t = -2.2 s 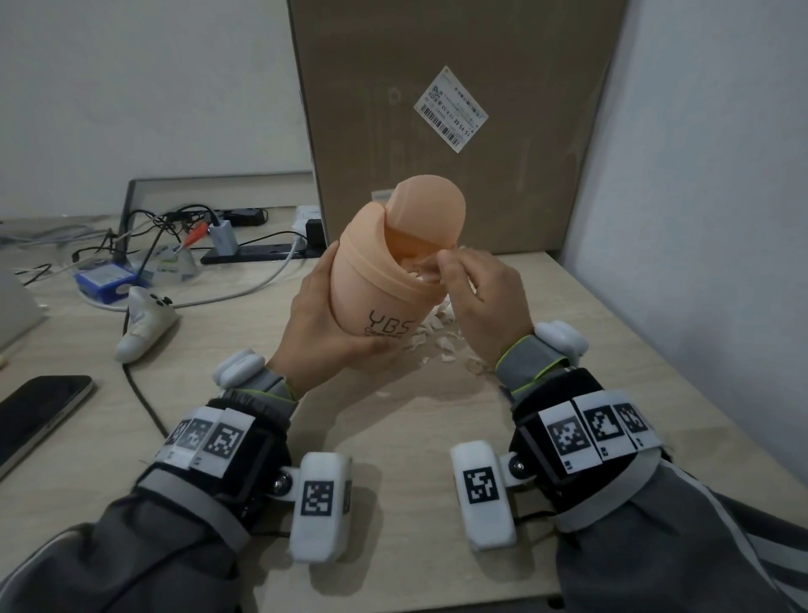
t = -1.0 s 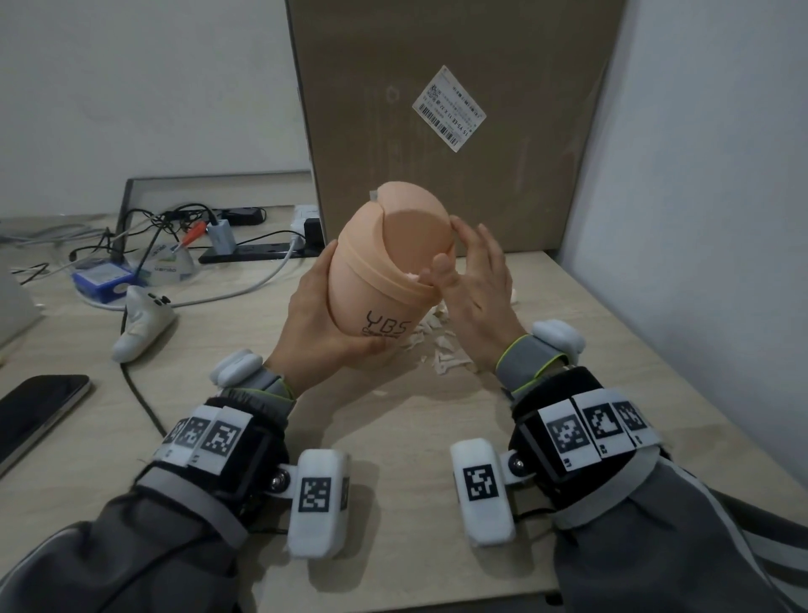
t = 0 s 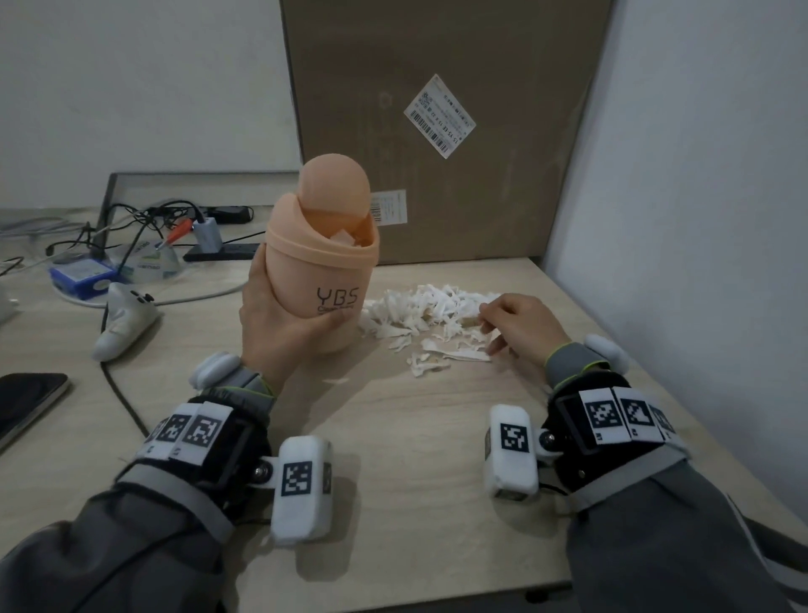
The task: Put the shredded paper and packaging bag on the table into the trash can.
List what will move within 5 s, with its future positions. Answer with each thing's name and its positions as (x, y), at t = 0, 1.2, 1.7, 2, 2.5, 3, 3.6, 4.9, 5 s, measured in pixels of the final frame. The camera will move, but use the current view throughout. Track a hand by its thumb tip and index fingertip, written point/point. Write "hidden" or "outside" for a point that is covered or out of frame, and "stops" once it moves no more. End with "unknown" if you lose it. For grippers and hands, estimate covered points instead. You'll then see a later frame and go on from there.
peach mini trash can: (321, 258) (320, 256) (342, 259) (371, 263) (388, 276) (377, 267) (376, 266) (378, 269) (371, 264)
small bunch of white paper strips: (457, 351) (462, 351) (488, 279) (461, 250) (467, 286) (414, 260) (421, 253) (417, 267) hidden
left hand: (350, 309)/(272, 241) (349, 308)/(269, 241) (363, 318)/(292, 237) (378, 330)/(316, 235) (393, 347)/(343, 241) (388, 336)/(324, 242) (387, 334)/(323, 240) (386, 337)/(327, 243) (382, 334)/(319, 241)
right hand: (485, 304)/(480, 321) (482, 343)/(480, 334) (497, 289)/(493, 286) (469, 270)/(464, 270) (425, 276)/(408, 271) (452, 269)/(440, 252) (437, 269)/(436, 264) (524, 234)/(461, 270) (541, 234)/(494, 285)

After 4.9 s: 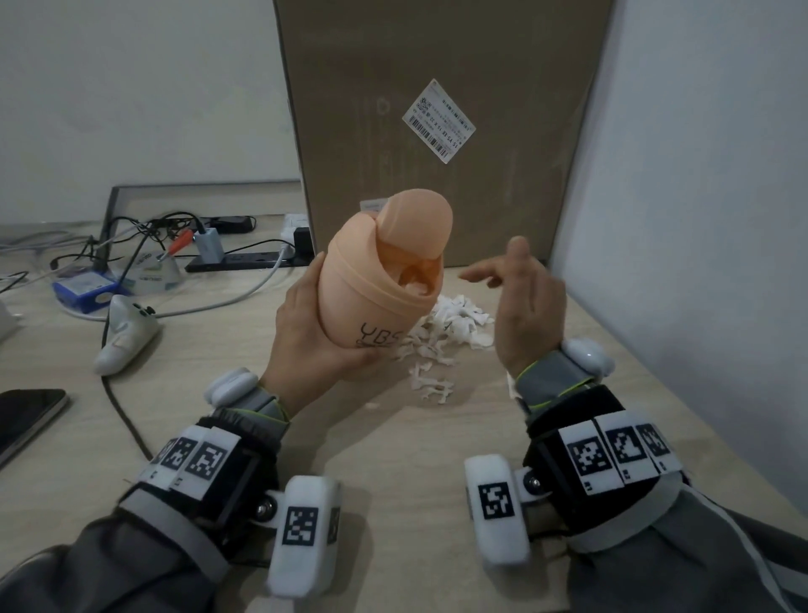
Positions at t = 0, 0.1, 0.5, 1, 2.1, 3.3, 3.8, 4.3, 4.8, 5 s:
peach mini trash can: (377, 278) (371, 272) (334, 270) (310, 267) (379, 278) (382, 280) (382, 279) (333, 271) (341, 274) (345, 274)
clump of white paper shreds: hidden hidden (450, 316) (447, 319) (446, 272) (417, 278) (412, 274) (360, 250) (370, 255) (374, 257)
clump of white paper shreds: hidden hidden hidden hidden hidden hidden (429, 374) (422, 355) (424, 351) (433, 328)
left hand: (386, 348)/(325, 252) (382, 345)/(318, 251) (360, 323)/(285, 255) (341, 314)/(257, 258) (384, 350)/(324, 251) (389, 351)/(330, 254) (388, 351)/(329, 255) (359, 321)/(280, 255) (365, 326)/(285, 254) (366, 327)/(287, 251)
right hand: (526, 240)/(462, 278) (544, 239)/(497, 292) (481, 318)/(481, 363) (449, 324)/(457, 301) (470, 263)/(461, 255) (437, 282)/(433, 279) (462, 260)/(418, 275) (411, 395)/(426, 320) (440, 352)/(434, 344) (450, 318)/(442, 311)

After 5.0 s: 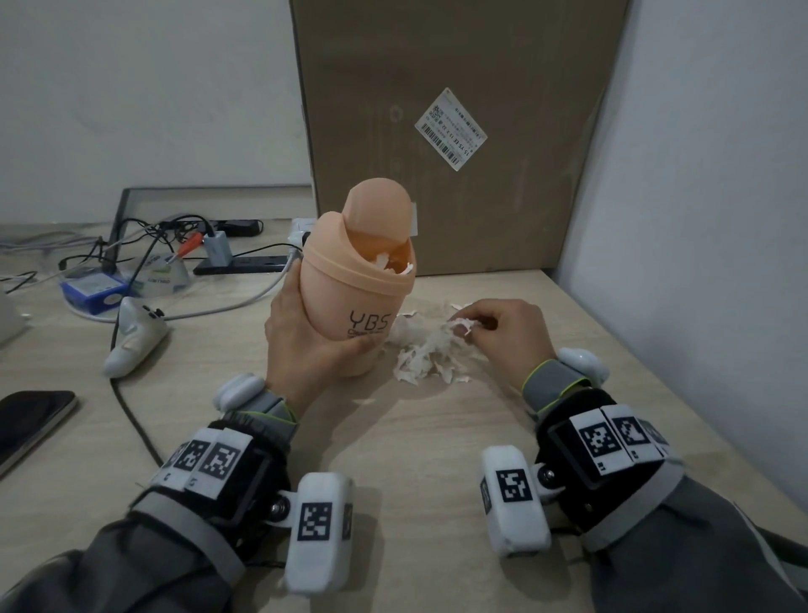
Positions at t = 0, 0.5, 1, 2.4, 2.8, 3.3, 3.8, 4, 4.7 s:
peach mini trash can: (357, 279) (393, 281) (412, 294) (403, 285) (404, 285) (407, 290) (373, 268) (347, 265) (319, 271)
clump of white paper shreds: (444, 335) (466, 271) (439, 278) (427, 284) (446, 291) (429, 286) (413, 263) (388, 248) hidden
clump of white paper shreds: hidden hidden hidden hidden hidden hidden (474, 320) (474, 320) (449, 341)
left hand: (378, 334)/(299, 256) (401, 351)/(336, 255) (417, 370)/(367, 260) (412, 358)/(347, 262) (411, 360)/(348, 263) (411, 365)/(355, 262) (396, 337)/(319, 255) (376, 323)/(293, 256) (352, 320)/(266, 265)
right hand: (462, 326)/(453, 319) (461, 273)/(471, 258) (441, 286)/(426, 309) (465, 272)/(438, 285) (474, 273)/(465, 263) (447, 287)/(415, 299) (544, 272)/(527, 294) (512, 307)/(508, 314) (450, 290)/(444, 313)

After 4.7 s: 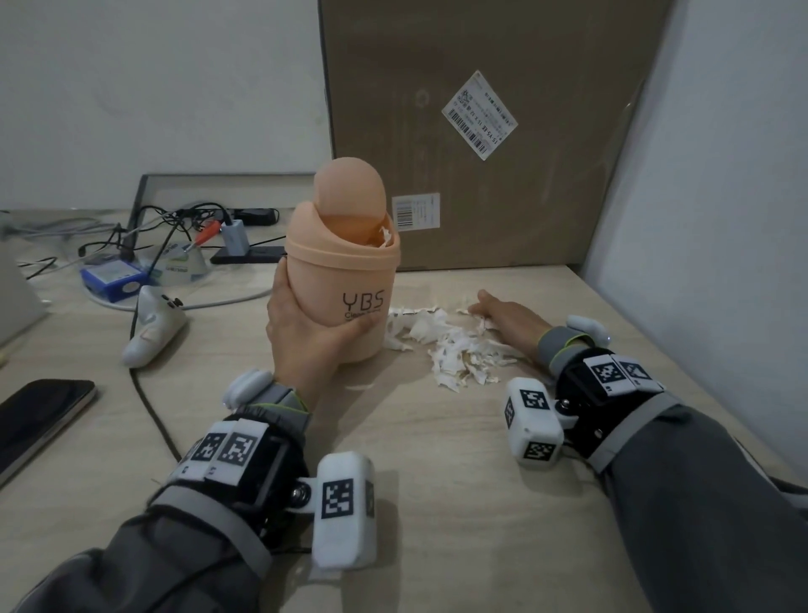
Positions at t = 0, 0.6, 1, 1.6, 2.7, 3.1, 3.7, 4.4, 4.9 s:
peach mini trash can: (342, 263) (347, 268) (356, 270) (387, 272) (434, 285) (436, 286) (438, 287) (371, 256) (363, 260)
clump of white paper shreds: (473, 339) (487, 359) (496, 360) (506, 321) (471, 297) (476, 293) hidden hidden hidden
left hand: (376, 315)/(287, 255) (380, 321)/(296, 257) (384, 324)/(303, 254) (407, 336)/(330, 248) (437, 364)/(383, 251) (437, 365)/(383, 250) (437, 370)/(387, 251) (403, 320)/(318, 243) (393, 318)/(305, 249)
right hand: (476, 285)/(467, 309) (486, 367)/(488, 343) (509, 365)/(502, 354) (517, 312)/(517, 308) (482, 295)/(458, 275) (492, 278)/(455, 316) (491, 286)/(453, 303) (470, 316)/(481, 296) (458, 370)/(462, 344)

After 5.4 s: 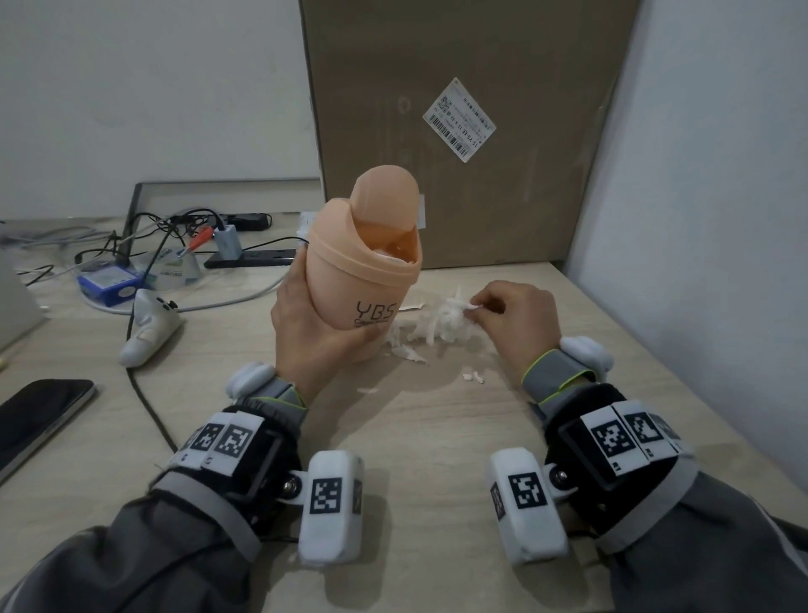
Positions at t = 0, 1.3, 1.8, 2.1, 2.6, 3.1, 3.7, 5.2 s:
peach mini trash can: (362, 263) (412, 283) (393, 270) (396, 273) (408, 279) (350, 260) (351, 264) (411, 281)
clump of white paper shreds: (446, 320) hidden (432, 267) (430, 266) (442, 280) (377, 244) (376, 248) hidden
bunch of white paper scraps: hidden (451, 340) (451, 340) (451, 340) (451, 340) (451, 340) (432, 343) (445, 288)
left hand: (387, 321)/(305, 246) (412, 354)/(361, 249) (408, 335)/(338, 247) (409, 339)/(340, 247) (413, 350)/(356, 248) (379, 312)/(295, 248) (380, 316)/(297, 252) (411, 354)/(362, 249)
right hand: (467, 310)/(471, 306) (445, 276)/(421, 303) (445, 278)/(452, 260) (443, 287)/(440, 284) (461, 273)/(427, 297) (485, 311)/(486, 350) (422, 390)/(441, 302) (454, 290)/(445, 274)

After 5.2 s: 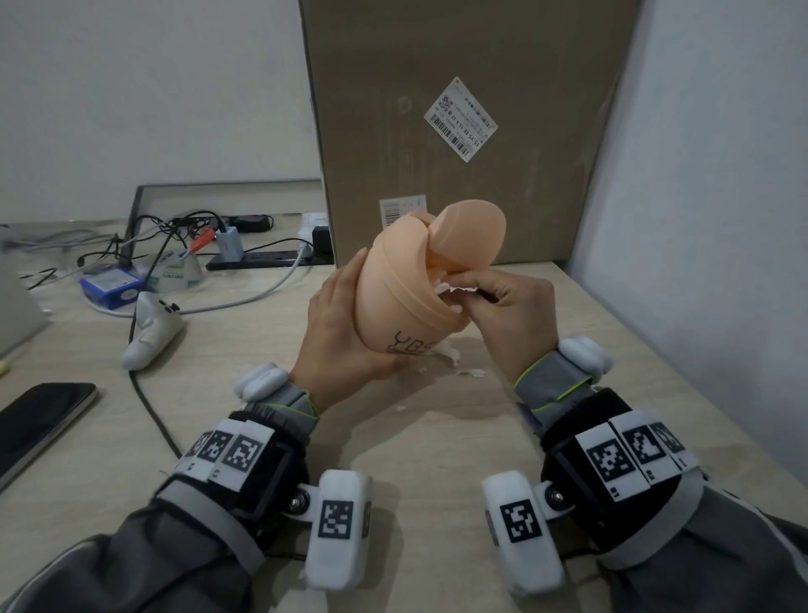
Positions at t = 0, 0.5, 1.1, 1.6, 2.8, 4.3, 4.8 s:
peach mini trash can: (413, 282) (415, 284) (415, 281) (408, 277) (349, 259) (388, 267) (393, 265)
bunch of white paper scraps: (448, 289) (454, 290) (450, 292) (431, 280) (365, 240) (412, 265) (415, 266)
small white paper scrap: (471, 373) (471, 373) (471, 373) (471, 373) (455, 370) (457, 259) (438, 272)
left hand: (414, 355)/(364, 250) (413, 357)/(371, 251) (414, 358)/(365, 250) (416, 350)/(354, 254) (379, 311)/(295, 250) (399, 336)/(332, 247) (406, 339)/(338, 249)
right hand: (456, 291)/(448, 275) (444, 291)/(443, 284) (445, 288)/(456, 289) (452, 269)/(447, 282) (454, 371)/(454, 367) (465, 259)/(469, 253) (490, 242)/(462, 248)

